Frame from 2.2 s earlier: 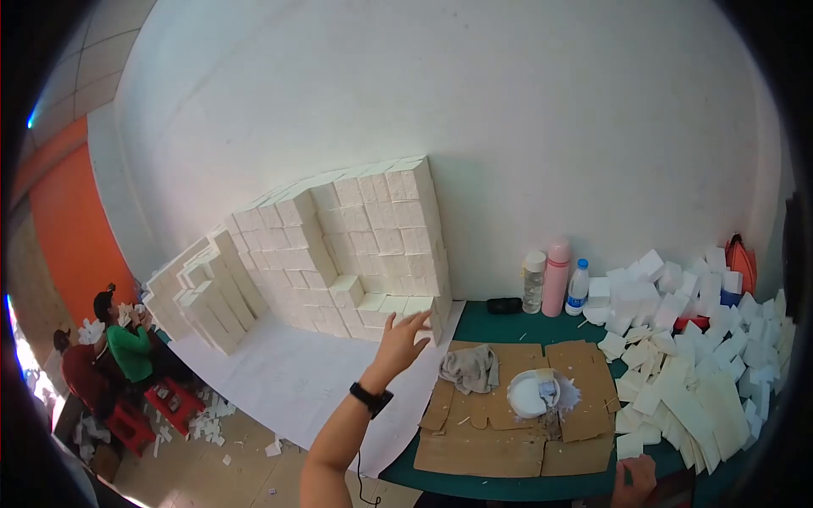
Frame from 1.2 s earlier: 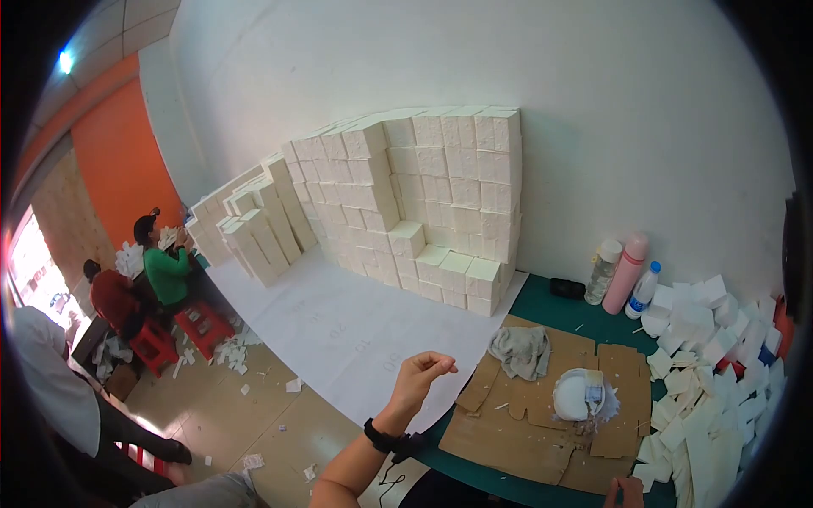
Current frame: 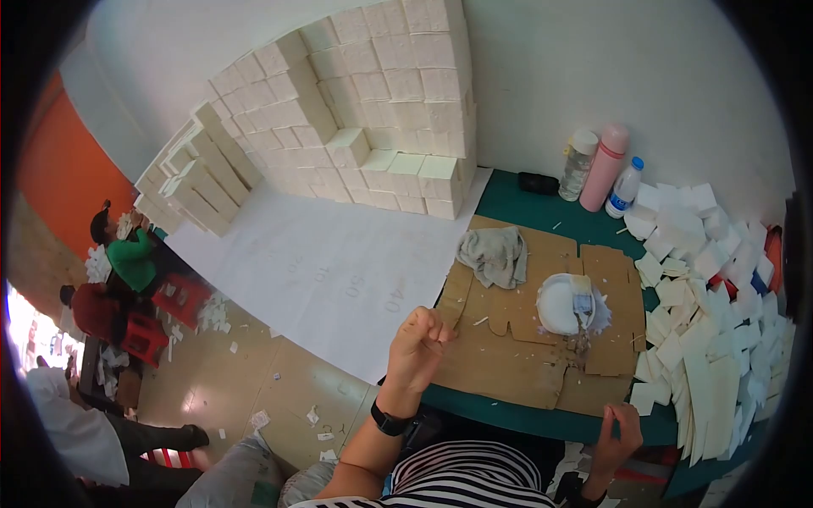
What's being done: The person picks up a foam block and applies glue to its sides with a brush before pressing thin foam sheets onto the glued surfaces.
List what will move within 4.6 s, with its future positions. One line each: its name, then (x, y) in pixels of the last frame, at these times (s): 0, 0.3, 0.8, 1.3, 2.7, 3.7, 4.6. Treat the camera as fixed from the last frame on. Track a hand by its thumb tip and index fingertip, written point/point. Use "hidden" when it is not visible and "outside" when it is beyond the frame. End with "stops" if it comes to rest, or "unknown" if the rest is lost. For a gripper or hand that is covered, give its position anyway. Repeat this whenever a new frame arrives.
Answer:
white foam block: (708, 260) (708, 260) (708, 260) (708, 260) (708, 261) (518, 323) (504, 334)
glue brush: (583, 314) (583, 314) (583, 314) (583, 314) (583, 314) (583, 314) (595, 327)
left hand: (418, 310)/(424, 332) (410, 312)/(415, 338) (405, 307)/(412, 322) (407, 312)/(415, 343) (450, 349)/(462, 359) (521, 361)/(510, 300) (505, 363)/(489, 311)

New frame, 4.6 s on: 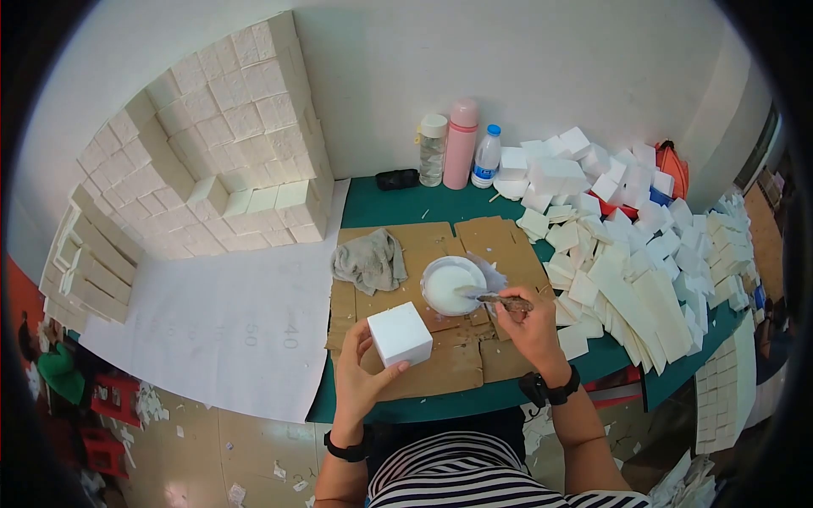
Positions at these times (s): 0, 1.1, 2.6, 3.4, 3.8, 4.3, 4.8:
white foam block: (400, 335) (432, 317) (434, 328) (434, 331) (428, 325) (424, 322) (413, 322)
glue brush: (490, 297) (514, 296) (500, 316) (506, 301) (512, 312) (513, 325) (512, 302)
left hand: (409, 363)/(374, 319) (433, 343)/(407, 298) (425, 354)/(413, 307) (422, 361)/(411, 312) (423, 352)/(401, 307) (421, 350)/(398, 306) (413, 349)/(384, 307)
right hand: (502, 302)/(504, 294) (554, 297)/(549, 283) (535, 306)/(531, 302) (545, 292)/(542, 289) (546, 307)/(542, 304) (543, 322)/(540, 317) (537, 301)/(534, 297)

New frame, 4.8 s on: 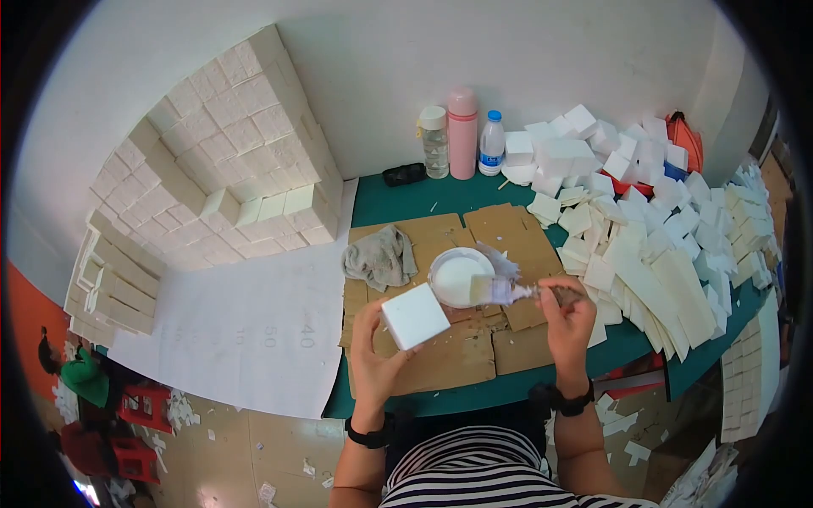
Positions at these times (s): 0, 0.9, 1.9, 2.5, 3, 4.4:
white foam block: (415, 317) (429, 316) (430, 314) (429, 320) stops
glue brush: (518, 292) (540, 280) (522, 301) (516, 298) (516, 318) (509, 338)
left hand: (419, 344)/(387, 304) (430, 343)/(398, 297) (432, 340)/(404, 297) (433, 351)/(394, 288) (428, 357)/(396, 296) (432, 350)/(407, 292)
right hand: (542, 290)/(539, 286) (571, 278)/(569, 273) (553, 297)/(550, 294) (552, 311)/(556, 295) (562, 335)/(554, 322) (538, 352)/(538, 338)

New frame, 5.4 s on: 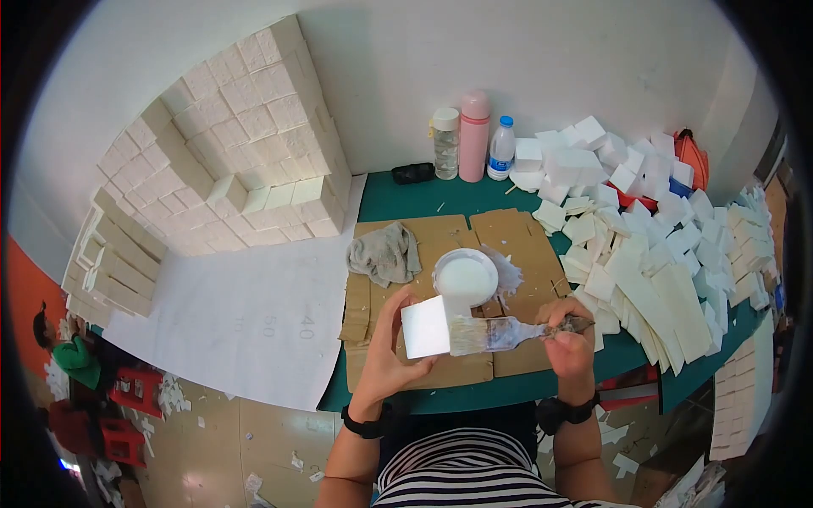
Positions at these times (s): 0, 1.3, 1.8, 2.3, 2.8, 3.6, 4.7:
white foam block: (433, 326) (421, 317) (449, 315) (451, 324) (448, 314) (441, 321) (436, 314)
glue brush: (518, 331) (525, 278) (512, 297) (507, 305) (502, 328) (533, 299) (525, 321)
left hand: (437, 357)/(410, 289) (419, 344)/(392, 283) (445, 345)/(427, 276) (442, 352)/(428, 283) (441, 344)/(421, 278) (431, 350)/(416, 286) (434, 344)/(405, 281)
right hand: (556, 339)/(551, 325) (546, 267)/(546, 269) (550, 287)/(549, 285) (542, 301)/(543, 296) (536, 322)/(539, 317) (554, 298)/(557, 291) (549, 326)/(554, 320)

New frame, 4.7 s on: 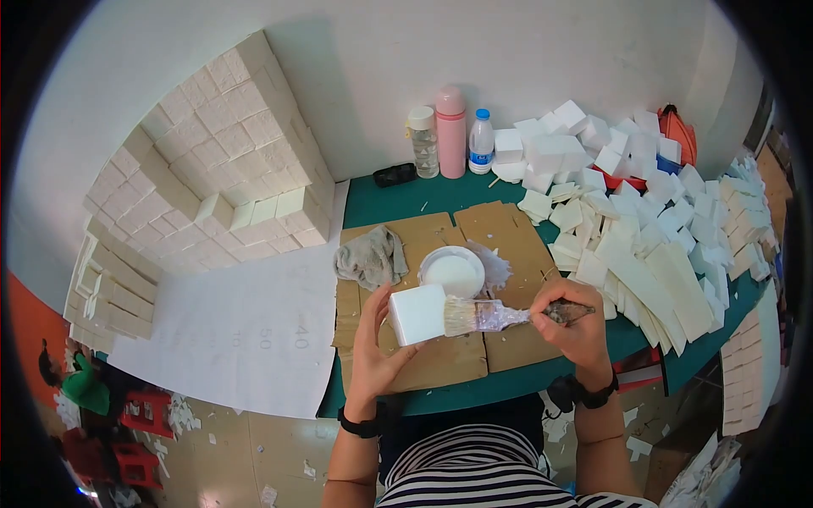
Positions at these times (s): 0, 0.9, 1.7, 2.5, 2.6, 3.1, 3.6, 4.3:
glue brush: (508, 316) (480, 269) (509, 287) (490, 297) (506, 292) (507, 306) (521, 304) (491, 325)
right hand: (533, 319)/(538, 313) (497, 263)/(499, 261) (547, 276)/(548, 274) (520, 291)/(523, 286) (532, 283)/(535, 279) (533, 306)/(537, 302) (545, 304)/(548, 296) (527, 322)/(529, 315)

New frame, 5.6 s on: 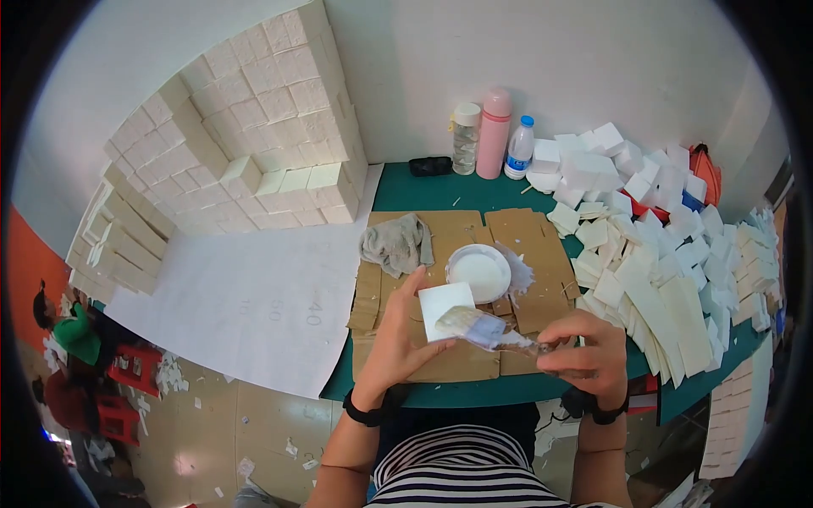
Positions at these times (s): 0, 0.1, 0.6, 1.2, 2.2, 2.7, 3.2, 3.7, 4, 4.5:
glue brush: (503, 337) (501, 338) (518, 309) (529, 294) (510, 323) (514, 268) (555, 281) (535, 303) (524, 300) (495, 329)
right hand: (546, 360)/(549, 351) (545, 361)/(545, 357) (562, 304)/(561, 297) (564, 289)/(563, 285) (550, 321)/(552, 317) (533, 265)/(536, 264) (584, 280)/(585, 279) (569, 300)/(570, 297) (563, 299)/(565, 293) (539, 344)/(540, 337)

